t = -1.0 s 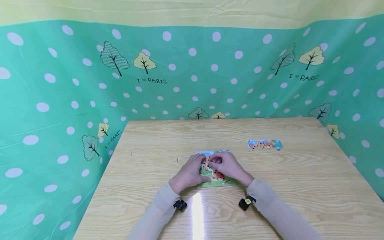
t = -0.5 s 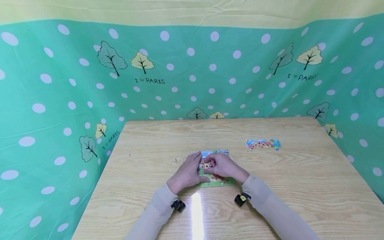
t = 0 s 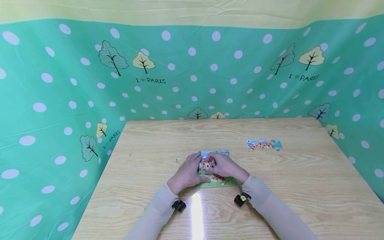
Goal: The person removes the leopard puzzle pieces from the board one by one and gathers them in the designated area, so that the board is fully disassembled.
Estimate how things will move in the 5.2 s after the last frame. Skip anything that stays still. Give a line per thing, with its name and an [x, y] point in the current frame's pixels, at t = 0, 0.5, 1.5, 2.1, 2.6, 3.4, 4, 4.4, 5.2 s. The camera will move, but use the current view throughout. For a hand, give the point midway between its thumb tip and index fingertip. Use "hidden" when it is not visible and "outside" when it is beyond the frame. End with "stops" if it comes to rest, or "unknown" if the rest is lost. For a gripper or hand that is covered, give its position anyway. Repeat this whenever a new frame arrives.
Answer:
puzzle piece with leopard's cheek and eye: [206, 165] [206, 164] [211, 163] [219, 161] [224, 161] [235, 158] [245, 157] [251, 155] [254, 155]
right hand: [203, 170] [204, 166] [212, 161] [219, 157] [224, 156] [236, 152] [248, 151] [254, 150] [255, 149]

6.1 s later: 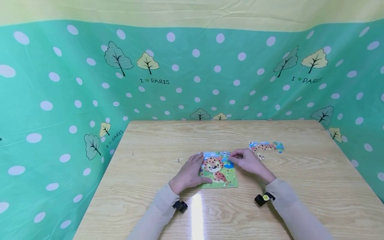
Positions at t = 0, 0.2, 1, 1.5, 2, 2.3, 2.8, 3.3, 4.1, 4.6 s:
puzzle piece with leopard's nose and face: [218, 167] [218, 167] [217, 167] [217, 166] [217, 166] [217, 166] [217, 166] [220, 166] [229, 163] [237, 162]
right hand: [228, 159] [223, 161] [211, 167] [211, 169] [211, 168] [212, 165] [214, 161] [217, 158] [228, 155] [236, 154]

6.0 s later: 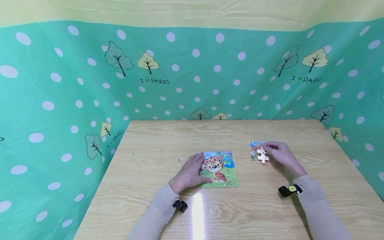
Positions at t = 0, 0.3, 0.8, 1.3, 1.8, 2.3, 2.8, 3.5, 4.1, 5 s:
right hand: [262, 146] [265, 145] [269, 145] [269, 147] [269, 147] [267, 146] [257, 148] [243, 153] [229, 162] [225, 171]

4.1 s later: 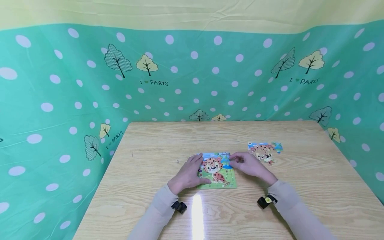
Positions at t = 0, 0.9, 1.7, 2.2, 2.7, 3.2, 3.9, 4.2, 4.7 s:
blue and green edge puzzle piece: [227, 167] [228, 166] [227, 166] [227, 167] [227, 166] [232, 166] [250, 157] [259, 153] [279, 150]
right hand: [228, 163] [224, 172] [225, 168] [226, 166] [227, 163] [233, 161] [251, 150] [260, 146] [282, 144]

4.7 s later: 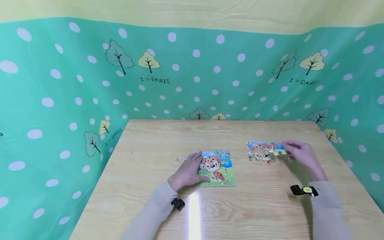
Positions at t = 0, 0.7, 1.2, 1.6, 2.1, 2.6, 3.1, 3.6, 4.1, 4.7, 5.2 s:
green grass corner puzzle piece: [205, 174] [205, 174] [205, 174] [205, 174] [205, 174] [204, 177] [204, 177] [205, 176] [206, 175] [213, 169] [217, 168]
right hand: [281, 144] [285, 151] [278, 147] [243, 152] [208, 168] [201, 177] [202, 180] [203, 180] [204, 172] [214, 165] [216, 165]

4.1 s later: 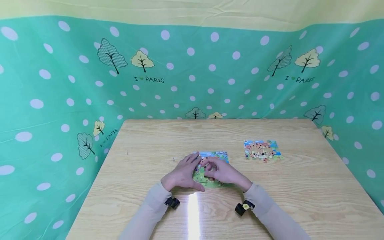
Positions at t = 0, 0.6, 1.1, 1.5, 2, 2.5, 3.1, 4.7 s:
green grass corner puzzle piece: [202, 175] [210, 169] [213, 168] [217, 168] [224, 167] [232, 167] [244, 165] [253, 167]
right hand: [201, 172] [210, 165] [212, 165] [216, 165] [225, 162] [234, 161] [246, 161] [254, 163]

